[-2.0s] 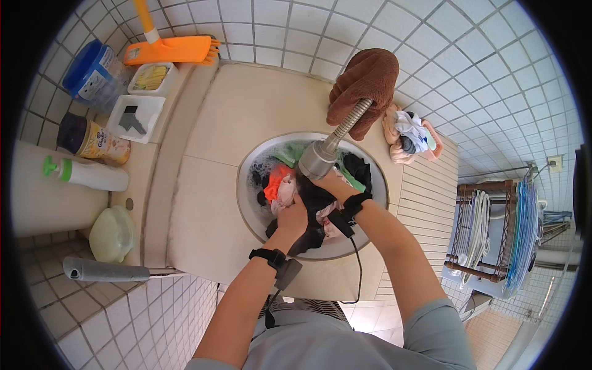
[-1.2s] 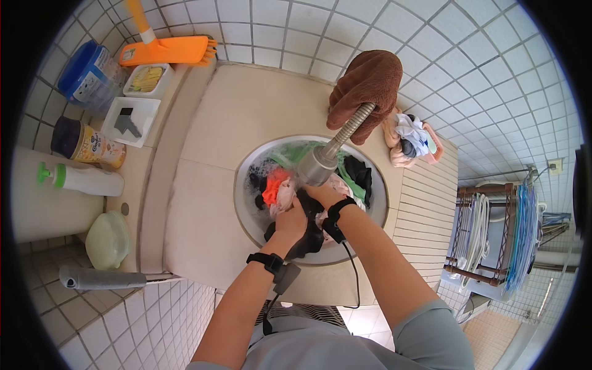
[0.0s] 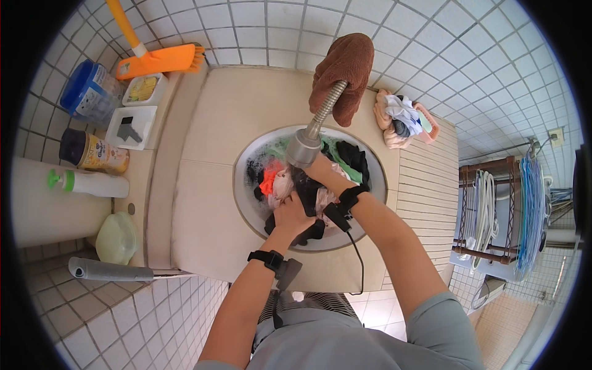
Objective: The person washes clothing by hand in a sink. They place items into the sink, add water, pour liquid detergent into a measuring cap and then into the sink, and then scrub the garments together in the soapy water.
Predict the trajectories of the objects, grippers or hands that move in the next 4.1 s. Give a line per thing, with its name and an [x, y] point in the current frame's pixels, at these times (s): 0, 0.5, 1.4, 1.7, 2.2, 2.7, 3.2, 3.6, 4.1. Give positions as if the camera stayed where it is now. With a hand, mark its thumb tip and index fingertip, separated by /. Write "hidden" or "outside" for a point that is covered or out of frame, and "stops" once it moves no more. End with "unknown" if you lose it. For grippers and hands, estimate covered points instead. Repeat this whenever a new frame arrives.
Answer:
black underwear: [305, 202] [296, 215] [299, 200] [300, 220] [291, 208] [300, 206] [300, 218] [296, 207] [290, 220]
left hand: [315, 215]/[291, 191] [300, 212]/[288, 188] [300, 215]/[289, 192] [299, 215]/[285, 193] [295, 216]/[275, 193] [306, 208]/[293, 191] [301, 211]/[284, 188] [303, 209]/[289, 189] [303, 210]/[291, 187]
right hand: [299, 159]/[302, 152] [289, 195]/[290, 182] [294, 198]/[298, 187] [291, 187]/[297, 182] [287, 167]/[295, 165] [294, 192]/[300, 182] [287, 177]/[290, 170] [295, 187]/[299, 177] [292, 172]/[296, 170]

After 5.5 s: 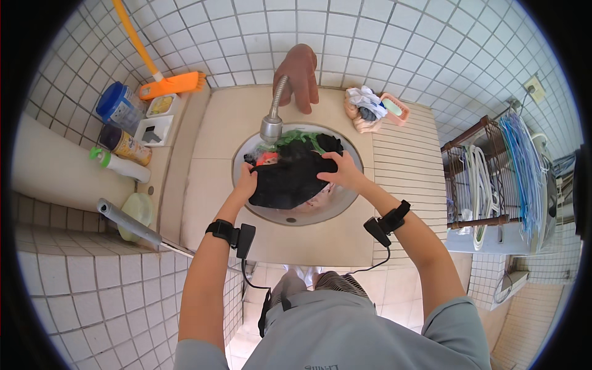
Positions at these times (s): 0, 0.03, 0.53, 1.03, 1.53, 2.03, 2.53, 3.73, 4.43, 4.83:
black underwear: [289, 181] [287, 181] [304, 166] [308, 135] [308, 155] [303, 174] [302, 173] [298, 168] [321, 141] [337, 126]
left hand: [259, 170]/[254, 167] [259, 168]/[253, 164] [261, 200]/[264, 156] [230, 123]/[234, 104] [242, 133]/[240, 125] [289, 191]/[290, 173] [288, 175]/[287, 164] [285, 159]/[282, 152] [321, 173]/[284, 125] [322, 144]/[310, 127]
right hand: [330, 163]/[327, 152] [328, 167]/[326, 155] [350, 152]/[347, 138] [371, 74]/[368, 62] [363, 103]/[354, 93] [307, 195]/[302, 174] [301, 183]/[300, 169] [316, 160]/[313, 154] [337, 123]/[325, 110] [394, 136]/[375, 117]

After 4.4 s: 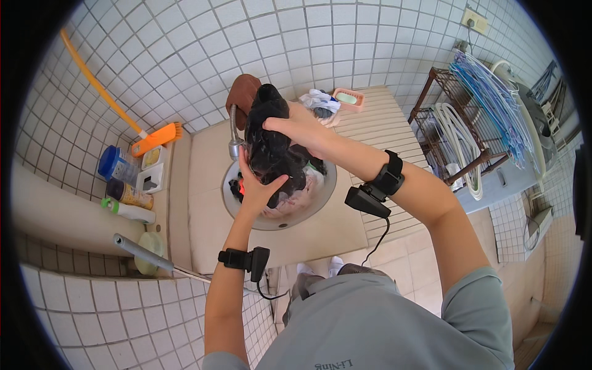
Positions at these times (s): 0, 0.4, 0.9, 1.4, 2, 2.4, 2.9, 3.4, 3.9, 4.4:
black underwear: [271, 143] [282, 127] [298, 158] [303, 173] [289, 179] [284, 167] [279, 175] [282, 183] [281, 179] [282, 170]
left hand: [284, 170]/[246, 142] [285, 149]/[272, 138] [283, 150]/[277, 134] [321, 206]/[307, 180] [294, 173]/[306, 175] [279, 168]/[290, 176] [281, 178]/[294, 181] [288, 185]/[289, 190] [276, 170]/[293, 175] [268, 179]/[281, 181]
right hand: [266, 122]/[261, 117] [296, 111]/[287, 106] [342, 156]/[330, 180] [309, 164]/[297, 169] [281, 174]/[296, 147] [312, 151]/[293, 161] [279, 149]/[277, 154] [277, 170]/[284, 158] [280, 141]/[287, 149] [309, 133]/[279, 147]

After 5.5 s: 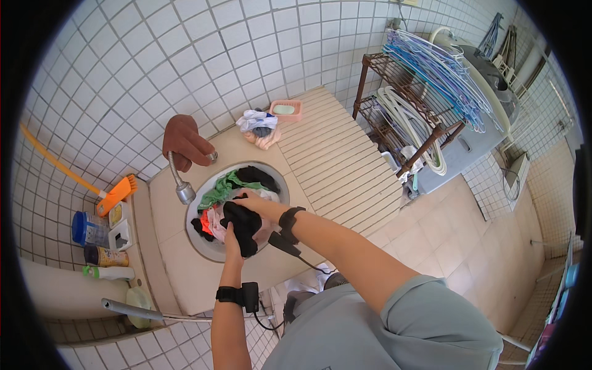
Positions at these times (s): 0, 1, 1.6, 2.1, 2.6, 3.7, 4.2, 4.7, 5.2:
black underwear: [241, 223] [338, 179] stops
green garment: [223, 189] [223, 189] [213, 197] [225, 201] [228, 215] [231, 199] [237, 198] [251, 191] [251, 191]
dark sock: hidden hidden hidden hidden [193, 212] [193, 212] [193, 212] [194, 214] [175, 216]
left hand: [232, 216]/[240, 215] [291, 231]/[291, 227] [237, 253]/[239, 248] [235, 240]/[232, 231] [237, 226]/[231, 215] [212, 220]/[203, 214] [217, 220]/[215, 214] [201, 215]/[200, 213] [188, 207]/[182, 202]
right hand: [233, 197]/[238, 190] [339, 182]/[337, 154] [235, 193]/[226, 183] [244, 217]/[249, 211] [238, 223]/[246, 219] [252, 206]/[244, 198] [273, 196]/[265, 188] [229, 210]/[226, 199] [208, 196]/[210, 187]

